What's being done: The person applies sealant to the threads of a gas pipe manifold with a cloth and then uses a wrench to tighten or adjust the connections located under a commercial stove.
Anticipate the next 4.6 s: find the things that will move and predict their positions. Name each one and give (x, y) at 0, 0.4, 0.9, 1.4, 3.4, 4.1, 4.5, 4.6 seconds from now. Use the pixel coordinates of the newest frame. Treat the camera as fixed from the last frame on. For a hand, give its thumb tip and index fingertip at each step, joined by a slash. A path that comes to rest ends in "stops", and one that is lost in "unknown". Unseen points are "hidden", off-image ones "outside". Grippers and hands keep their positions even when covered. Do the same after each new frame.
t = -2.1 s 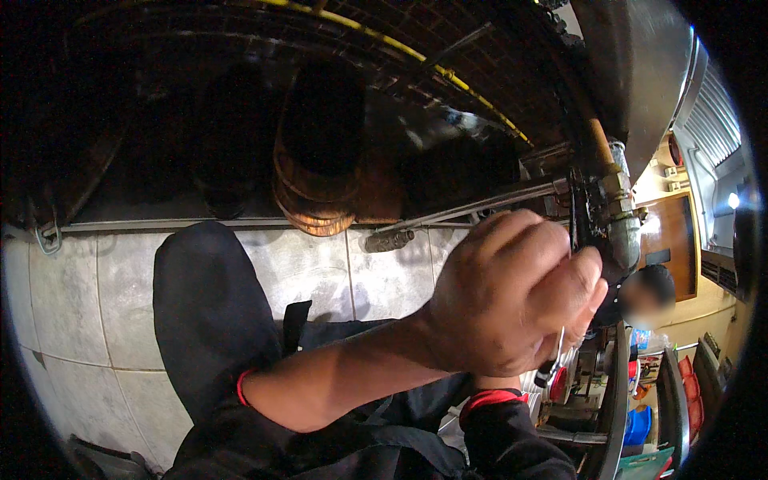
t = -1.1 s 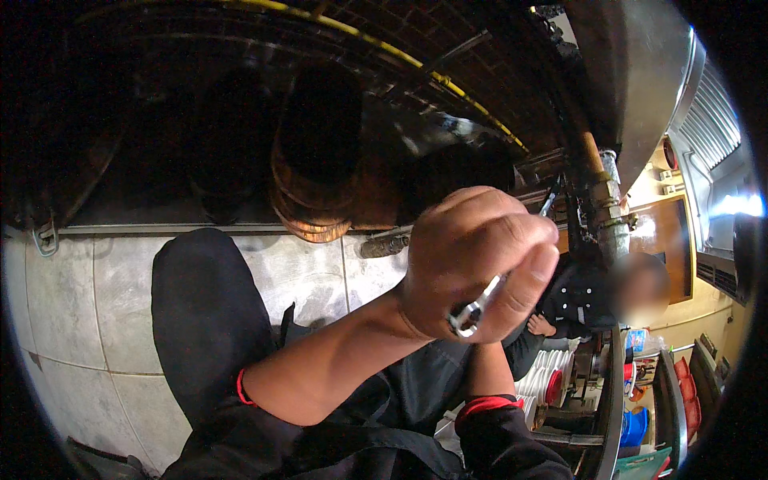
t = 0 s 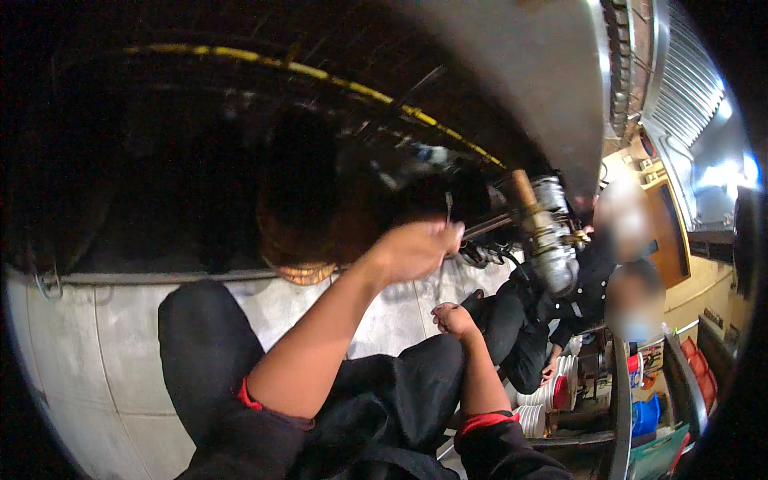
silver combination wrench: (445, 240) (488, 232) (529, 223) (510, 230) (512, 248) (522, 215) (517, 253) (517, 304)
left hand: (457, 238)/(451, 255) (408, 257)/(405, 249) (457, 243)/(459, 214) (494, 244)/(494, 213) (250, 233)/(237, 233) (251, 230)/(241, 233) (252, 242)/(240, 239) (255, 244)/(243, 241)
right hand: (434, 310)/(432, 315) (412, 273)/(414, 254) (524, 217)/(519, 215) (519, 221)/(517, 221) (532, 236)/(525, 227) (535, 206)/(524, 206) (547, 242)/(534, 232) (539, 265)/(536, 241)

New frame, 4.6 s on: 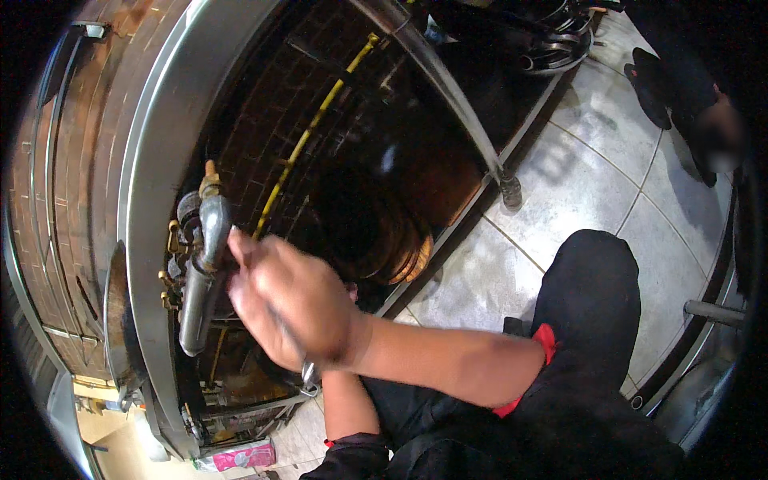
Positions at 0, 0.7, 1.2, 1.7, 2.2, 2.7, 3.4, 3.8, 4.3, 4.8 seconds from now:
silver combination wrench: (278, 322) (291, 141) (308, 196) (319, 179) (296, 134) (367, 253) (429, 186) (436, 184) (429, 189) (425, 198)
small crumpled white cloth: (272, 197) (272, 194) (256, 255) (283, 223) (277, 199) (311, 240) hidden hidden hidden hidden
left hand: (353, 291)/(351, 293) (355, 287)/(353, 290) (359, 286)/(358, 287) (357, 289)/(355, 290) (357, 287)/(356, 291) (254, 288)/(250, 268) (248, 313)/(239, 270) (245, 317)/(231, 269) (257, 296)/(254, 260) (254, 283)/(252, 260)
right hand: (240, 281)/(239, 246) (251, 149)/(245, 191) (244, 213)/(237, 219) (274, 176)/(251, 207) (254, 149)/(245, 187) (311, 203)/(294, 194) (403, 193)/(432, 207) (411, 193)/(438, 201) (410, 202)/(439, 206) (413, 209)/(441, 213)

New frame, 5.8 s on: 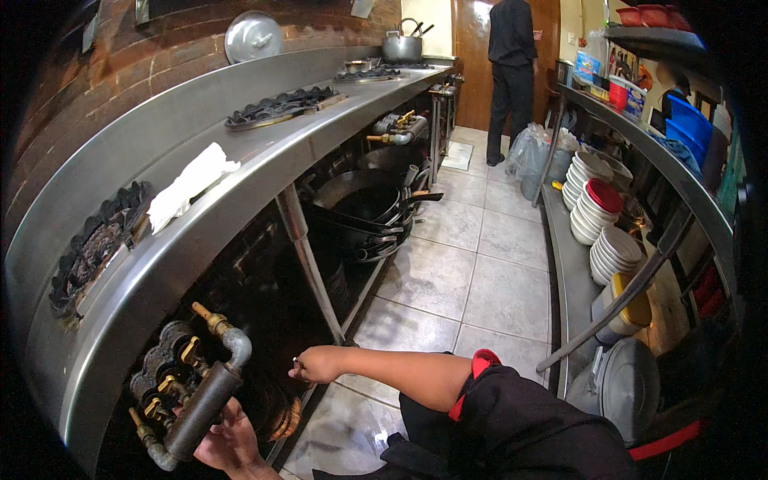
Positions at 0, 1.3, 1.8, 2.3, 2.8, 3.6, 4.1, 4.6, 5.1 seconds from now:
left hand: (191, 413)/(188, 395) (200, 445)/(179, 400) (211, 401)/(209, 387) (204, 382)/(206, 362) (205, 385)/(204, 371) (214, 393)/(201, 370) (196, 388)/(203, 376) (223, 399)/(211, 387) (217, 401)/(202, 379)
right hand: (289, 374)/(313, 377) (309, 374)/(313, 373) (323, 370)/(313, 364) (328, 366)/(303, 350) (332, 357)/(309, 341) (333, 359)/(303, 337) (343, 352)/(319, 330) (341, 354)/(320, 334) (339, 356)/(322, 338)

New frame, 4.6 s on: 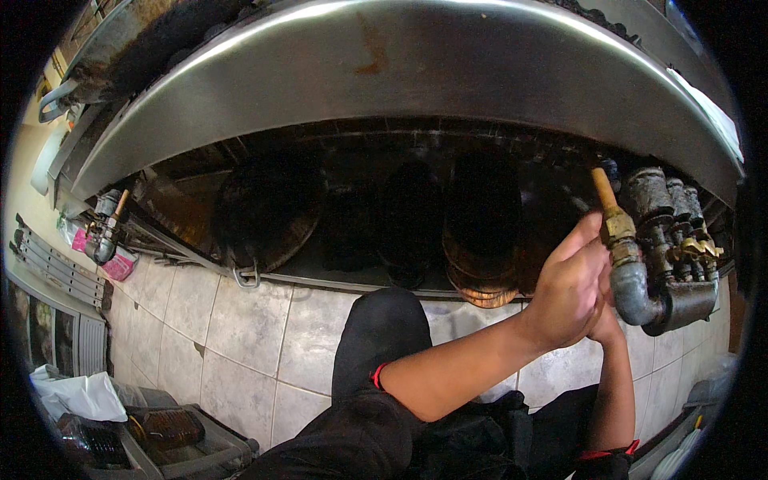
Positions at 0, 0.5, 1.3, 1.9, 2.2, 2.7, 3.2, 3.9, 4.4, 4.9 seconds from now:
silver combination wrench: hidden hidden hidden hidden (566, 298) (582, 295) (700, 304) (699, 306) (696, 307) (693, 309)
small metal bolt: hidden hidden hidden (575, 208) (670, 219) (441, 12) outside stops
left hand: (617, 275)/(623, 254) (619, 272)/(631, 241) (616, 244)/(626, 223) (563, 230)/(570, 233) (726, 225)/(662, 139) (443, 9)/outside (557, 304)/(564, 288) (567, 224)/(600, 222) (579, 209)/(597, 200) (596, 221)/(626, 225)
right hand: (576, 310)/(584, 280) (576, 310)/(582, 284) (575, 315)/(577, 296) (573, 305)/(572, 296) (560, 292)/(558, 286) (577, 294)/(575, 301) (689, 298)/(676, 316) (702, 291)/(679, 313) (700, 288)/(683, 317) (698, 290)/(677, 315)

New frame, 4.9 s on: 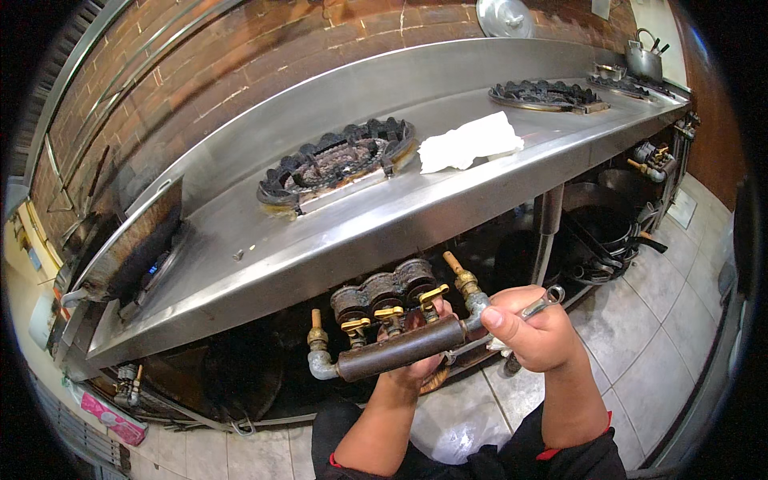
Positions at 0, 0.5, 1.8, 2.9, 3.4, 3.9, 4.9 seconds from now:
silver combination wrench: (506, 324) (506, 322) (504, 323) (504, 324) (513, 319) (539, 299) (539, 300)
small crumpled white cloth: (498, 346) (497, 345) (494, 344) (495, 346) (501, 344) (537, 314) (537, 315)
left hand: (387, 315)/(427, 299) (403, 322)/(437, 314) (403, 328)/(433, 308) (413, 360)/(432, 301) (418, 327)/(439, 319) (437, 330)/(461, 292) (483, 320)/(470, 280)
right hand: (486, 314)/(496, 338) (489, 314)/(492, 336) (486, 312)/(489, 337) (484, 320)/(479, 339) (494, 316)/(509, 333) (540, 285)/(527, 280) (545, 283)/(526, 280)

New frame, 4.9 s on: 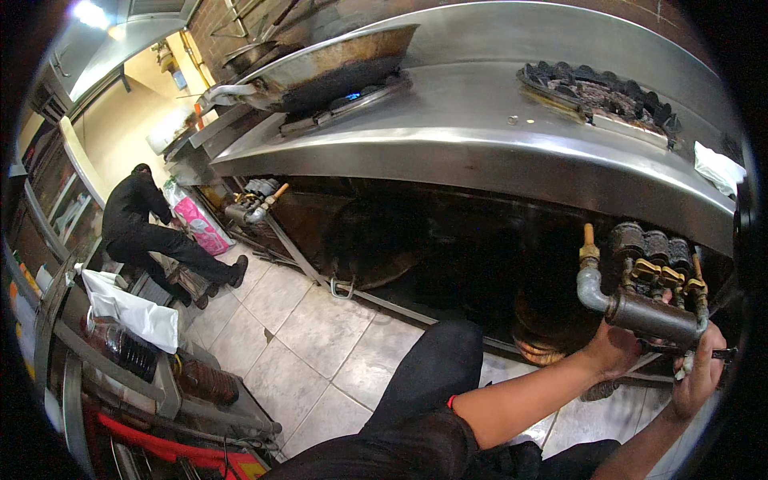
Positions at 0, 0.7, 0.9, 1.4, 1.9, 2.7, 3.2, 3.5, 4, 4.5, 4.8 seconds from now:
left hand: (655, 336)/(662, 292) (632, 311)/(656, 297) (629, 300)/(654, 295) (631, 296)/(647, 299) (627, 295)/(654, 296) (633, 305)/(653, 293) (625, 302)/(648, 291) (631, 304)/(655, 292) (621, 302)/(641, 282) (620, 312)/(631, 289) (629, 298)/(646, 280)
right hand: (708, 341)/(695, 328) (704, 343)/(699, 329) (703, 343)/(698, 330) (702, 342)/(694, 335) (703, 339)/(688, 340) (706, 337)/(697, 326) (706, 333)/(696, 323) (706, 334)/(696, 326) (701, 332)/(687, 335) (694, 334)/(667, 352) (693, 329)/(665, 348)

